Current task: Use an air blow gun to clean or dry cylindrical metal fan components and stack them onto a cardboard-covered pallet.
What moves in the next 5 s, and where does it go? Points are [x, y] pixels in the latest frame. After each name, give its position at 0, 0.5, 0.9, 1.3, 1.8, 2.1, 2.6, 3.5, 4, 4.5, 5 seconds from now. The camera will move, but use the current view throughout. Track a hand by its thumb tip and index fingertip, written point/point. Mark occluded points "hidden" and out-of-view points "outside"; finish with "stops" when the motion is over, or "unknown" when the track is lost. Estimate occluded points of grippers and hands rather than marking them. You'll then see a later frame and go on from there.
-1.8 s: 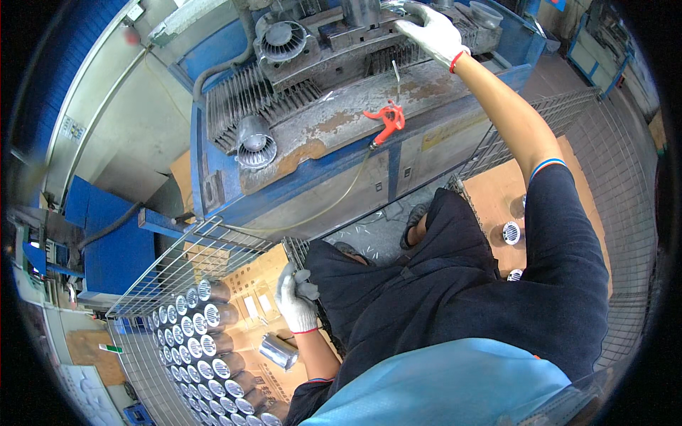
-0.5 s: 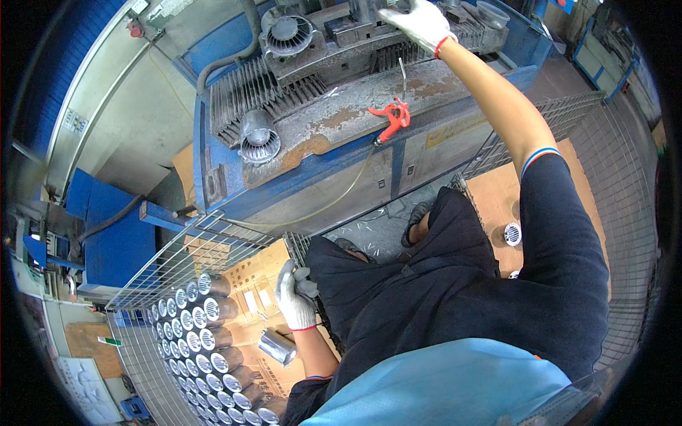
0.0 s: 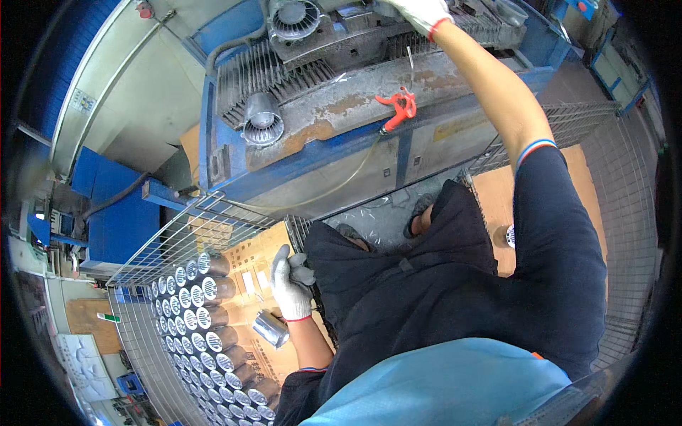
finned metal cylinder: [386, 6] [425, 53] [425, 52] [428, 58] stops
finned metal cylinder: [295, 18] [295, 18] [247, 36] [256, 36] hidden hidden hidden hidden hidden hidden hidden
finned metal cylinder: [262, 120] [262, 120] [262, 120] [262, 120] [262, 120] [262, 120] [262, 120] [250, 123] [237, 47] stops
left hand: [281, 261]/[286, 249] [256, 189]/[258, 172] [236, 48]/[206, 51] [221, 40]/[215, 33] [244, 42]/[213, 19] [242, 115]/[222, 103] [249, 138]/[230, 127] [228, 147]/[219, 120] [217, 52]/[205, 49] [221, 45]/[207, 43] [246, 20]/[229, 22]
right hand: outside [436, 69]/[428, 39] [431, 61]/[434, 30] [409, 29]/outside [348, 20]/outside [326, 9]/outside [320, 8]/outside outside [502, 64]/[502, 61] [505, 77]/[505, 76] [505, 75]/[505, 75]

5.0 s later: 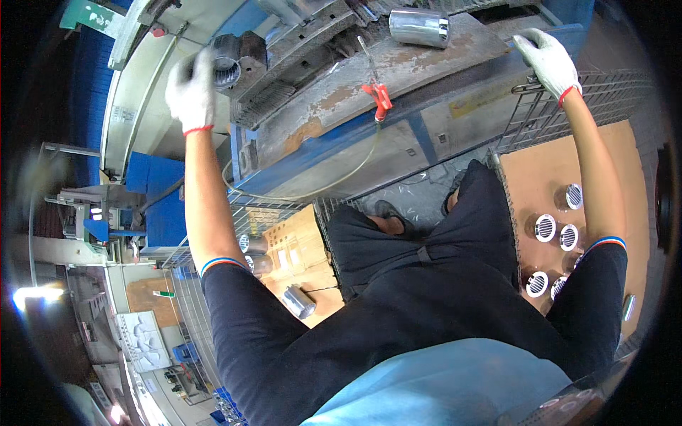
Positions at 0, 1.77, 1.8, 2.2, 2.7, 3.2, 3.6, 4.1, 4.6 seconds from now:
left hand: [216, 49]/[207, 51] [296, 281]/[303, 281] [297, 278]/[305, 278] [311, 253]/[318, 252] [306, 253]/[313, 251] [309, 251]/[317, 247] [307, 251]/[315, 247] [311, 250]/[313, 247] [321, 251]/[300, 241]
right hand: [516, 39]/[521, 37] [536, 29]/[541, 26] [528, 29]/[535, 27] [531, 34]/[534, 34] stops

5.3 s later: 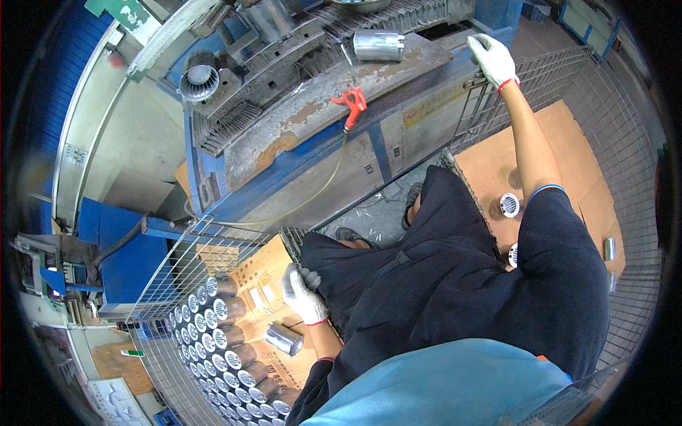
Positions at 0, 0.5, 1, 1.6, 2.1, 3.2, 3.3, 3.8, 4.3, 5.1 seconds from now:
red air blow gun: [354, 104] [354, 104] [354, 104] [354, 104] [354, 104] [354, 104] [354, 104] [354, 104] [354, 104] [409, 124]
finned metal cylinder: [378, 46] [378, 46] [378, 46] [378, 46] [378, 46] [378, 46] [378, 46] [376, 40] [455, 19] [521, 197]
finned metal cylinder: [283, 339] [283, 339] [283, 339] [283, 339] [280, 332] [282, 332] [279, 336] [214, 220] [233, 142] [334, 118]
left hand: [292, 272]/[292, 265] [292, 272]/[292, 266] [289, 277]/[287, 270] [280, 348]/[263, 345] [284, 344]/[270, 337] [290, 345]/[273, 342] [283, 346]/[270, 342] [221, 240]/[198, 226] [223, 147]/[215, 140] [418, 131]/[413, 109]
right hand: [468, 40]/[469, 41] [468, 40]/[470, 41] [428, 18]/[434, 6] [363, 12]/outside outside outside outside [383, 54]/[380, 29] [452, 33]/[453, 11] [515, 210]/[529, 184]

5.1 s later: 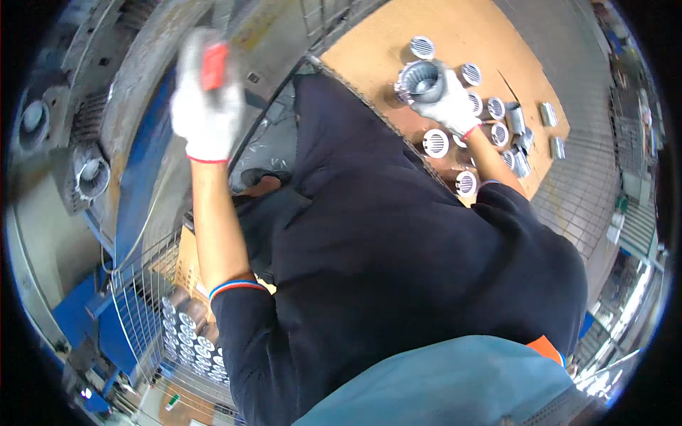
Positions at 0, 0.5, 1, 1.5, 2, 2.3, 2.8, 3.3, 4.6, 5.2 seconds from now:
red air blow gun: [214, 66] [388, 107] [392, 112] [397, 107] [397, 103] [394, 104] [392, 107] [391, 102] [230, 112] [196, 184]
finned metal cylinder: [420, 83] [420, 91] [430, 90] [424, 92] [420, 93] [417, 94] [420, 92] [414, 94] [455, 44] hidden
left hand: [234, 65]/[216, 42] [385, 118]/[369, 109] [392, 125]/[376, 117] [398, 121]/[378, 114] [398, 117]/[378, 110] [396, 117]/[376, 111] [393, 122]/[372, 115] [394, 118]/[373, 110] [250, 119]/[232, 105] [223, 203]/[218, 185]
right hand: [415, 100]/[428, 64] [419, 111]/[433, 76] [420, 105]/[441, 73] [415, 110]/[436, 76] [412, 112]/[426, 75] [411, 113]/[424, 76] [410, 110]/[426, 75] [407, 110]/[419, 78] [456, 56]/[463, 32] [441, 53]/[442, 31]

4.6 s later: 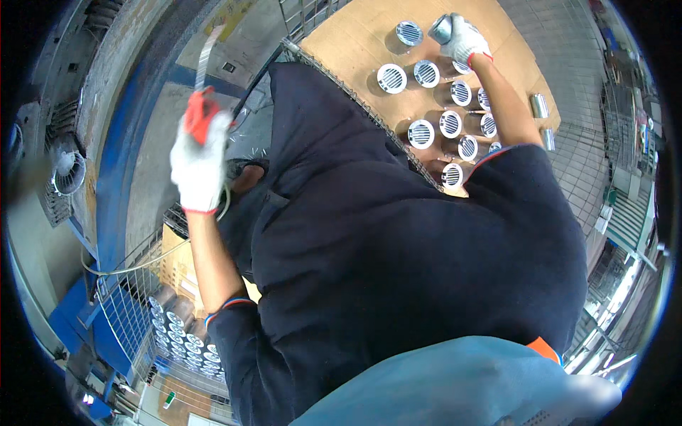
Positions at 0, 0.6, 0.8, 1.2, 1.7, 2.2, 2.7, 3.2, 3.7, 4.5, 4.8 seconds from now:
red air blow gun: [199, 113] [163, 200] [240, 255] [173, 167] [91, 163] [90, 170] stops
finned metal cylinder: [442, 30] hidden hidden hidden hidden hidden hidden hidden hidden hidden [422, 55]
finned metal cylinder: [66, 168] [66, 168] [66, 168] [66, 168] [66, 168] [66, 168] [66, 168] [66, 168] [66, 168] [69, 201] [69, 195]
left hand: [221, 119]/[203, 104] [195, 213]/[189, 194] [275, 281]/[280, 242] [196, 150]/[184, 143] [117, 136]/[83, 158] [195, 312]/[197, 309] [184, 322]/[183, 310] [190, 308]/[194, 306] [127, 282]/[122, 278] [77, 213]/[71, 214] [71, 210]/[62, 208]
right hand: [444, 42]/[451, 18] [427, 39]/[429, 17] [420, 39]/[425, 26] [411, 46]/[409, 30] [384, 45]/[385, 20] [390, 53]/[394, 30] [355, 47]/[355, 23] outside outside outside outside

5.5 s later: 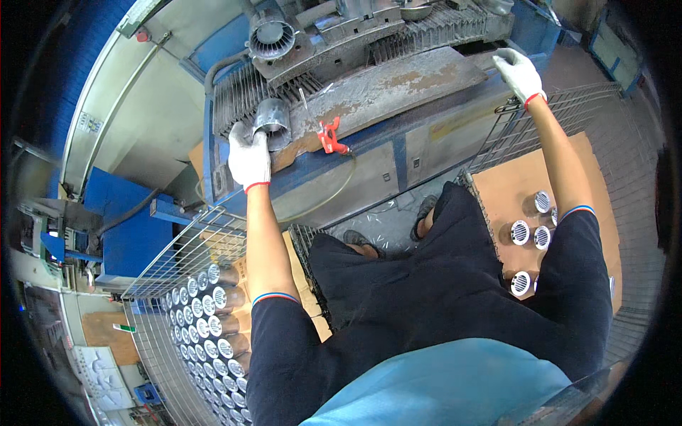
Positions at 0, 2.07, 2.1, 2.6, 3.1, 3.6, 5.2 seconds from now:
finned metal cylinder: [271, 37] [285, 74] [295, 81] [320, 33] hidden hidden hidden
finned metal cylinder: [272, 122] [273, 127] [273, 127] [273, 127] [266, 124] [224, 128] [242, 54]
left hand: [259, 133]/[242, 125] [250, 72]/[251, 48] [262, 76]/[265, 49] [256, 131]/[240, 125] [261, 135]/[249, 127] [206, 151]/[202, 141] [207, 77]/[195, 83]
right hand: [495, 56]/[497, 49] [337, 68]/[314, 26] [327, 75]/[304, 33] [309, 23]/outside [308, 24]/[315, 7] [307, 27]/[324, 0] [499, 57]/[503, 51]

